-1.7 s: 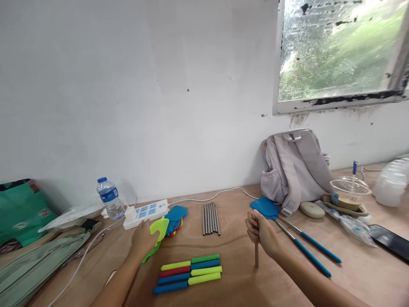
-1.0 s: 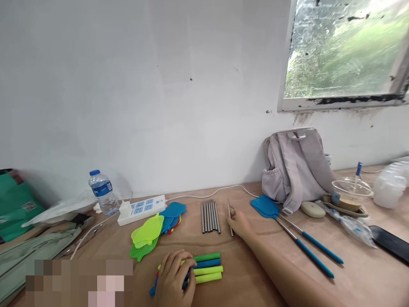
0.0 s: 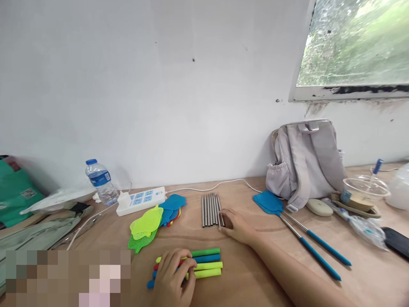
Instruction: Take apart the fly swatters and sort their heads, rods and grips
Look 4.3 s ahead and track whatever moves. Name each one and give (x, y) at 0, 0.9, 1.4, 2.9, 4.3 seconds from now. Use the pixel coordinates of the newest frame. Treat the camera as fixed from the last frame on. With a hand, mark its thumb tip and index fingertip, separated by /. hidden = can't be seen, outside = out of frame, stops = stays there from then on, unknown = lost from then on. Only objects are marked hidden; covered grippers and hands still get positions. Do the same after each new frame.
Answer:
blue swatter grip: (328, 247) (328, 247) (328, 247) (328, 247) (318, 238)
left hand: (188, 266)/(195, 270) (205, 229)/(215, 215) (211, 228)/(219, 223) (210, 231)/(215, 221) (176, 207)/(176, 210)
right hand: (221, 230)/(217, 213) (221, 227)/(212, 217) (220, 227)/(210, 221) (218, 229)/(211, 226) (309, 230)/(306, 228)

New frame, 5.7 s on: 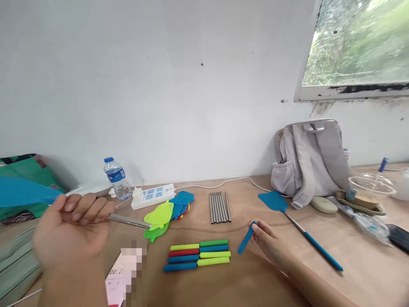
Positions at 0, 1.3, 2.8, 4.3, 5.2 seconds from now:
blue swatter head: (19, 194) (205, 174) (181, 205) (186, 204) (186, 204)
metal rod: (118, 218) (194, 237) (144, 216) (232, 206) (232, 206)
blue swatter grip: (247, 238) (241, 242) stops
blue swatter head: (273, 200) (273, 200) (273, 200) (273, 200) (253, 176)
metal rod: (295, 223) (295, 223) (295, 223) (295, 223) (267, 211)
blue swatter grip: (323, 251) (323, 251) (323, 251) (323, 251) (281, 243)
left hand: (76, 196)/(66, 212) (206, 197)/(204, 210) (105, 201)/(99, 209) (188, 201)/(186, 210) (220, 213)/(217, 206)
right hand: (254, 228)/(250, 228) (250, 234)/(250, 236) (188, 203)/(195, 211) (238, 213)/(237, 214) (273, 228)/(270, 228)

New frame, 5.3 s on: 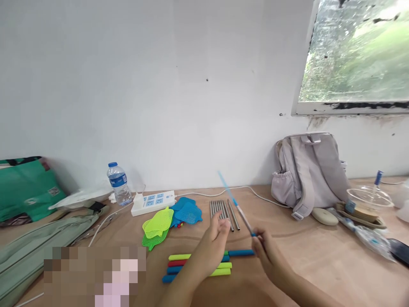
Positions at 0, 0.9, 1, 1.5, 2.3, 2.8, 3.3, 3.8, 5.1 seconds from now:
blue swatter head: (225, 185) (98, 191) (54, 193) (128, 165) (223, 185) (225, 186) (295, 165) (213, 211) (188, 211)
metal rod: (245, 221) (163, 223) (135, 221) (141, 235) (201, 268) (218, 259) (212, 260) (145, 227) (232, 229)
blue swatter grip: (263, 252) (255, 288) (264, 275) (249, 253) (245, 257) stops
left hand: (228, 219)/(227, 213) (125, 199)/(131, 214) (91, 194)/(98, 212) (140, 204)/(146, 201) (215, 214)/(212, 232) (227, 211)/(224, 227) (229, 221)/(220, 239) (118, 202)/(121, 223) (206, 212)/(208, 213)
right hand: (254, 237)/(251, 238) (242, 261)/(241, 292) (256, 246)/(249, 259) (254, 252)/(254, 252) (227, 204)/(228, 211) (235, 193)/(234, 204) (291, 169)/(293, 179) (220, 212)/(221, 211) (245, 243)/(236, 239)

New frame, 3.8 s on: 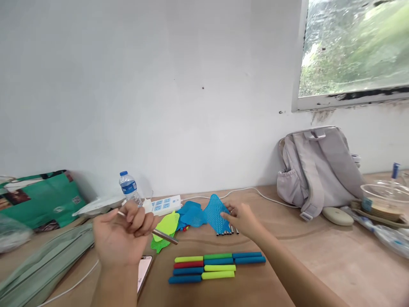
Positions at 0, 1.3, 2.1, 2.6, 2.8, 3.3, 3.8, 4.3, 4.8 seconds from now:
blue swatter head: (216, 213) (193, 214) stops
metal rod: (148, 228) (234, 230) (239, 215) (239, 215) (239, 215) (239, 215) (239, 215) (241, 215) (266, 233)
left hand: (123, 205)/(126, 223) (203, 214)/(207, 214) (203, 262)/(209, 269) (201, 263)/(206, 268) (202, 262)/(206, 268) (187, 255)/(188, 259) (187, 253)/(189, 257) (249, 286)/(256, 268) (248, 272)/(256, 264)
right hand: (221, 213)/(222, 213) (247, 244)/(238, 240) (251, 220)/(249, 225) (265, 227)/(261, 231) (273, 233)/(271, 236) (271, 235)/(270, 238) (259, 236)/(256, 235) (253, 231)/(244, 232) (278, 253)/(273, 259)

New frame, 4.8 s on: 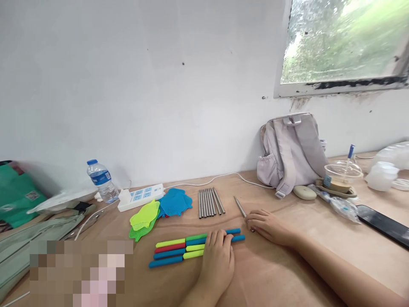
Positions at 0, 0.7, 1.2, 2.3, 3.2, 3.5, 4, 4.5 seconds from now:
blue swatter head: (176, 201) (176, 201) (176, 201) (176, 201) (177, 201) (177, 200) (202, 221) (218, 280)
metal rod: (243, 211) (271, 239) (260, 236) (264, 250) (257, 250) (248, 253) (267, 221) (257, 244)
blue swatter grip: (233, 239) (238, 244) (240, 244) (253, 262) (260, 280) (289, 282) (307, 227) (295, 235)
left hand: (227, 247)/(234, 240) (234, 246)/(242, 243) (235, 247)/(241, 245) (252, 268)/(249, 266) (171, 213)/(184, 207) (174, 215)/(180, 215) (192, 195)/(192, 189) (238, 257)/(230, 243)
right hand: (254, 228)/(249, 233) (256, 243)/(249, 244) (257, 241)/(251, 237) (256, 262)/(252, 252) (246, 259)/(248, 257) (253, 261)/(252, 263) (279, 208)/(275, 218) (275, 220)/(266, 240)

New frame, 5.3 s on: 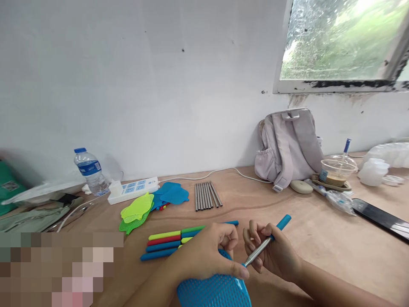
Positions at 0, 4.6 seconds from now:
blue swatter head: (214, 290) (256, 187)
metal rod: (258, 251) (273, 202)
blue swatter grip: (281, 225) (293, 220)

